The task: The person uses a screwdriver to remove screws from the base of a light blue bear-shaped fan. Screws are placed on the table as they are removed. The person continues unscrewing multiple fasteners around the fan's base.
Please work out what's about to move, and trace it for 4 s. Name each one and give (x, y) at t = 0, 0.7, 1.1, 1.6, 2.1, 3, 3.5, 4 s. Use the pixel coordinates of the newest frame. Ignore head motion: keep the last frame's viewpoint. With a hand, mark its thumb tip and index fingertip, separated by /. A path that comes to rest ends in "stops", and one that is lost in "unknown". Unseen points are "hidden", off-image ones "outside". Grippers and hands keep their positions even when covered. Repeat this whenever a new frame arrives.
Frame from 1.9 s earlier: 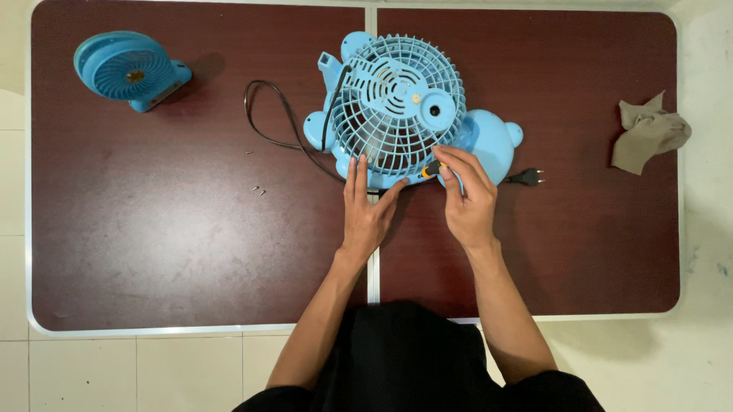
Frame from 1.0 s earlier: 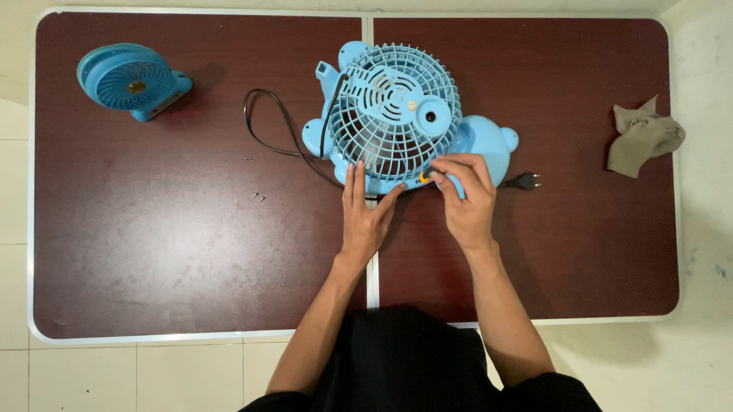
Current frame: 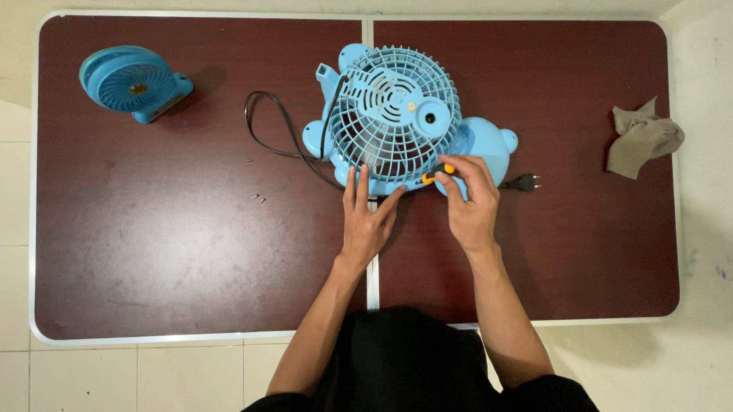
orange and black screwdriver: (434, 174) (435, 174) (429, 179) (429, 180) (430, 176) (435, 175) (448, 182) (465, 188)
small metal screw: hidden hidden hidden hidden hidden hidden (407, 192) (422, 200)
left hand: (391, 204)/(404, 189) (389, 204)/(403, 189) (387, 205)/(403, 188) (386, 204)/(403, 188) (386, 204)/(403, 188) (387, 204)/(400, 188) (416, 207)/(405, 182) (423, 207)/(422, 193)
right hand: (438, 175)/(441, 160) (442, 175)/(445, 162) (426, 184)/(428, 172) (425, 184)/(432, 169) (432, 181)/(433, 165) (441, 178)/(442, 163) (464, 183)/(473, 165) (489, 186)/(498, 168)

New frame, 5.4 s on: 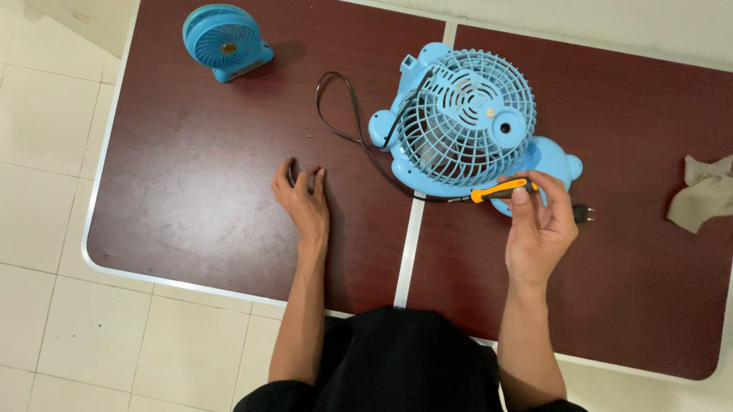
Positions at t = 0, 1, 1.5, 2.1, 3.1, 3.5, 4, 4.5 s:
orange and black screwdriver: (495, 192) (547, 200) (530, 221) (532, 225) (522, 231) (512, 232) stops
left hand: (322, 174)/(316, 170) (449, 218)/(447, 186) (450, 215)/(446, 183) (451, 214)/(446, 196) (491, 239)/(485, 203) (479, 239)/(477, 203) stops
right hand: (517, 191)/(527, 174) (557, 177)/(551, 170) (540, 195)/(534, 188) (543, 210)/(547, 198) (520, 235)/(535, 221) (505, 237)/(527, 224) (502, 238)/(519, 226) (510, 237)/(520, 224)

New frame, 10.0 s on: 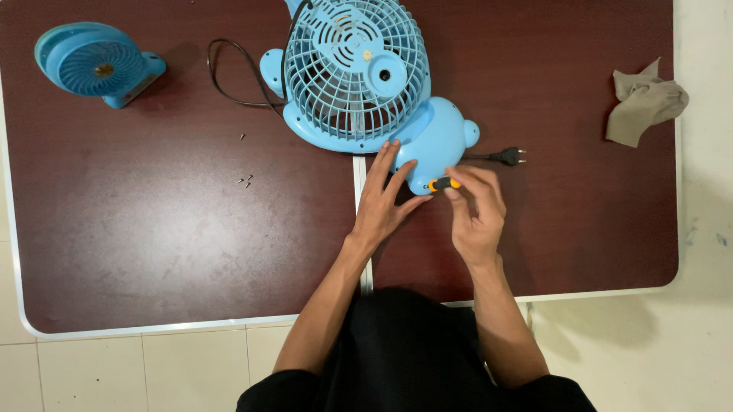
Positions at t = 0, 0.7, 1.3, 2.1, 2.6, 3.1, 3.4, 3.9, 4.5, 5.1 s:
left hand: (428, 199)/(414, 161) (427, 199)/(414, 161) (427, 200)/(414, 161) (427, 199)/(421, 166) (427, 200)/(421, 166) (426, 199)/(420, 166) (426, 199)/(421, 166) (427, 198)/(420, 165) (426, 200)/(420, 168) (422, 192)/(424, 182)

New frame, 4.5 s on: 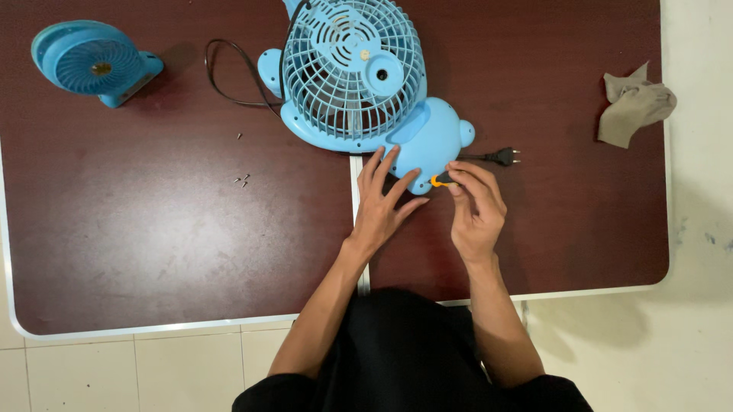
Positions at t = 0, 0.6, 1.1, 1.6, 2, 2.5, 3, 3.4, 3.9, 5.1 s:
left hand: (424, 203)/(418, 171) (420, 196)/(422, 185) (421, 194)/(416, 185) (421, 194)/(415, 183) (421, 192)/(416, 182) (421, 190)/(416, 181) stops

